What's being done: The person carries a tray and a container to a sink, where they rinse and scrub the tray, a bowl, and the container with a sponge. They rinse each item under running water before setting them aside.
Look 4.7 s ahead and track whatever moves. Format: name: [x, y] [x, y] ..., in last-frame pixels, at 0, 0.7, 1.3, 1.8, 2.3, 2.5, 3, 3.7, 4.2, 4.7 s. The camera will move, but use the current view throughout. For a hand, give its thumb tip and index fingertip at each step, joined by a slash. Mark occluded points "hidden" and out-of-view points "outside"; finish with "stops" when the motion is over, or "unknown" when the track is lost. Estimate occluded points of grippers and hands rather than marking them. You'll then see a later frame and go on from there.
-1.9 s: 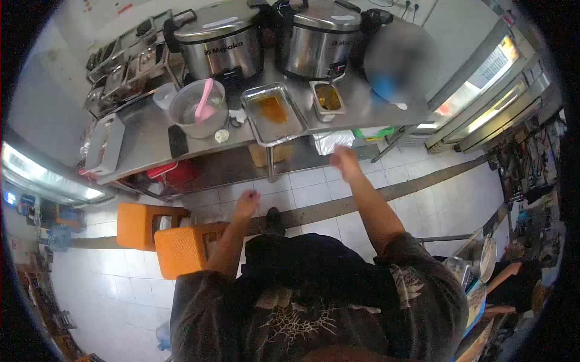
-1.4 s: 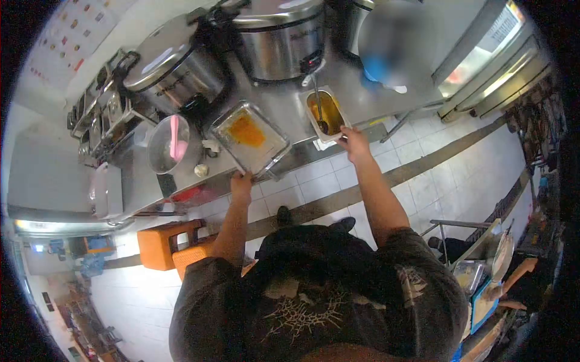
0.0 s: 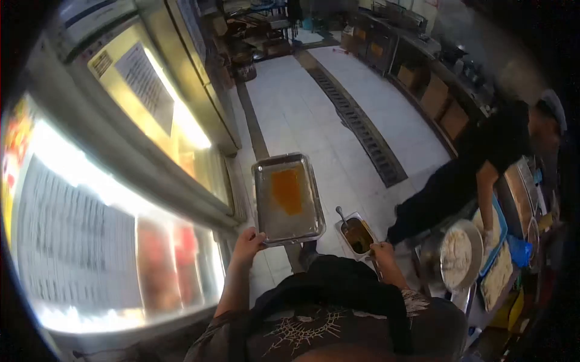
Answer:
rectangular steel tray: [287, 199] [267, 74] [293, 33] [296, 20] [312, 11] [313, 9] [313, 3] outside stops
small steel sauce container with spoon: [357, 235] [335, 119] [343, 92] [339, 52] [346, 52] [347, 42] [337, 19] [340, 9] outside [324, 1]
left hand: [264, 236]/[264, 239] [253, 87]/[253, 89] [283, 38]/[283, 40] [287, 23]/[287, 24] [303, 13]/[304, 14] [306, 10]/[307, 10] [309, 4]/[310, 5] outside stops
right hand: [373, 246]/[373, 247] [341, 129]/[343, 129] [342, 95]/[344, 95] [340, 55]/[341, 56] [343, 52]/[344, 52] [346, 42]/[348, 42] [339, 19]/[339, 20] [342, 8]/[344, 10] outside [324, 0]/[325, 2]

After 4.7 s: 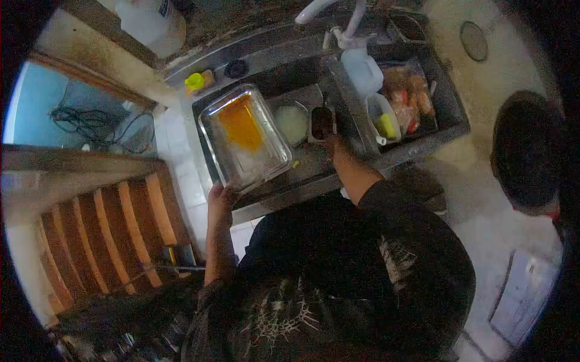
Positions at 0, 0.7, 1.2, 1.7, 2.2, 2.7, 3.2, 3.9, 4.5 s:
rectangular steel tray: [246, 138] [305, 105] [296, 111] [257, 122] [275, 126] [304, 128] [287, 130] [289, 134] [295, 133]
yellow-green sponge: [387, 127] [387, 127] [387, 127] [387, 127] [387, 127] [387, 127] [379, 122] [369, 117] [313, 110]
white faucet handle: [361, 42] [354, 53] [351, 49] stops
left hand: [231, 182]/[232, 183] [286, 144]/[284, 145] [285, 148]/[284, 148] [259, 153]/[265, 151] [270, 167]/[271, 164] [291, 165]/[289, 162] [282, 171]/[280, 171] [285, 176]/[282, 171] [284, 169]/[283, 170]
right hand: [321, 137]/[329, 135] [358, 61]/[355, 58] [378, 125]/[376, 122] [378, 123]/[377, 121] [376, 122]/[375, 121] [363, 121]/[363, 118] [367, 119]/[368, 115] [369, 116]/[375, 104] [320, 110]/[323, 94]

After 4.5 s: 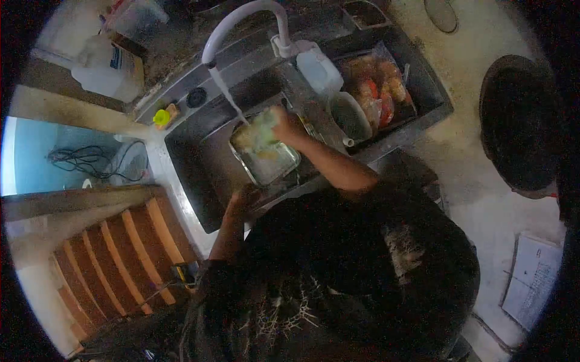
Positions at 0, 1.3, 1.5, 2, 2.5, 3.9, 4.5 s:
rectangular steel tray: [265, 148] [265, 151] [263, 150] [255, 158] [235, 167] [217, 168] [207, 163]
yellow-green sponge: [263, 129] [339, 127] [339, 117] [337, 96] [231, 151] [205, 137] [204, 144]
left hand: [257, 188]/[259, 188] [243, 139]/[233, 134] [262, 183]/[255, 177] [243, 181]/[242, 179] [223, 183]/[219, 172] [209, 196]/[196, 182] [197, 193]/[185, 181]
right hand: [273, 126]/[274, 107] [276, 102]/[276, 100] [348, 106]/[346, 100] [332, 103]/[334, 95] [236, 149]/[234, 138] [213, 129]/[214, 126] [214, 145]/[211, 134]

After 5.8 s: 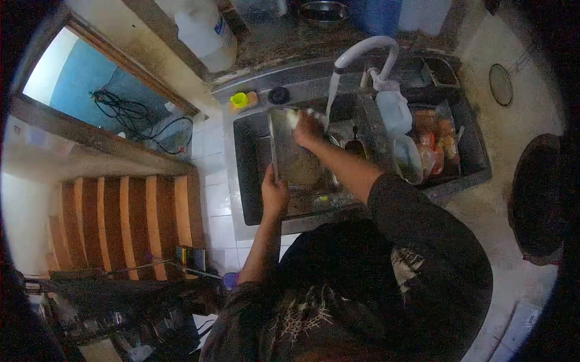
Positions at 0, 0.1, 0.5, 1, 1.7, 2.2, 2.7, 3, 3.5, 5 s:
rectangular steel tray: [299, 152] [305, 157] [314, 159] [316, 157] [298, 139] [318, 119] [275, 136] [316, 131] [328, 138] [308, 142]
yellow-green sponge: [296, 118] [282, 129] [341, 140] hidden hidden hidden [405, 167] stops
left hand: [281, 179]/[275, 160] [283, 179]/[278, 162] [282, 180]/[283, 168] [272, 174]/[284, 156] [260, 157]/[267, 155] [289, 143]/[292, 145] [241, 154]/[243, 152] [280, 153]/[292, 152] [283, 141]/[293, 139] [263, 145]/[265, 132]
right hand: [299, 121]/[301, 118] [285, 137]/[281, 129] [344, 146]/[338, 134] [396, 128]/[386, 128] [336, 117]/[333, 110] [361, 109]/[361, 96] [312, 106]/[314, 102] [340, 106]/[342, 98] [383, 121]/[375, 110] [360, 142]/[363, 138]

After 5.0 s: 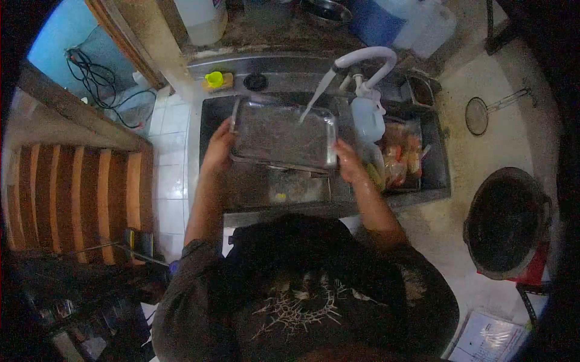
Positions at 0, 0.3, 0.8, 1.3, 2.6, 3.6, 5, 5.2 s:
rectangular steel tray: [283, 135] [270, 129] [315, 139] [266, 106] [263, 113] [191, 114] [226, 138] [242, 153]
left hand: [237, 130]/[241, 117] [222, 130]/[228, 123] [270, 143]/[270, 142] [212, 107]/[221, 109] [214, 116]/[230, 108] [185, 163]/[173, 134] [201, 316]/[201, 311] [213, 299]/[216, 297]
right hand: [334, 143]/[336, 139] [316, 141]/[320, 131] [357, 149]/[361, 142] [309, 131]/[309, 128] [312, 97]/[311, 95] [387, 99]/[383, 94] [255, 231]/[259, 212] [283, 280]/[287, 258]

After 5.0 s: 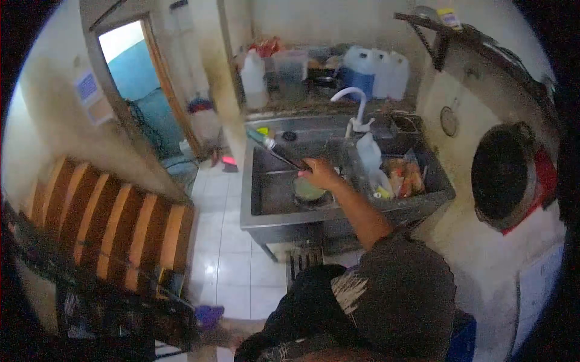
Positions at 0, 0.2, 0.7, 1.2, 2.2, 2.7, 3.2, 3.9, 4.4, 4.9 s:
rectangular steel tray: [276, 150] [290, 144] [307, 193] [261, 211] [249, 208] stops
round steel bowl: [310, 187] [310, 187] [310, 187] [310, 187] [310, 187] [311, 184] [311, 177] [300, 155] [312, 168] [309, 161]
yellow-green sponge: [383, 192] [383, 192] [383, 192] [383, 192] [385, 183] [386, 178] [381, 181] [379, 179] [311, 172] hidden
left hand: [232, 311]/[233, 308] [249, 292]/[251, 294] [237, 283]/[244, 290] [248, 230]/[249, 230] [243, 214]/[232, 219] [312, 184]/[315, 191] [307, 169]/[300, 170] [296, 149]/[294, 149] [306, 156]/[302, 150] [294, 146]/[292, 146]
right hand: [300, 173]/[301, 163] [319, 170]/[320, 157] [333, 208]/[326, 204] [324, 192]/[319, 182] [371, 189]/[373, 186] [383, 178]/[388, 170] [383, 182]/[385, 173] [376, 182]/[379, 173] [315, 169]/[315, 165] [297, 167]/[292, 166]

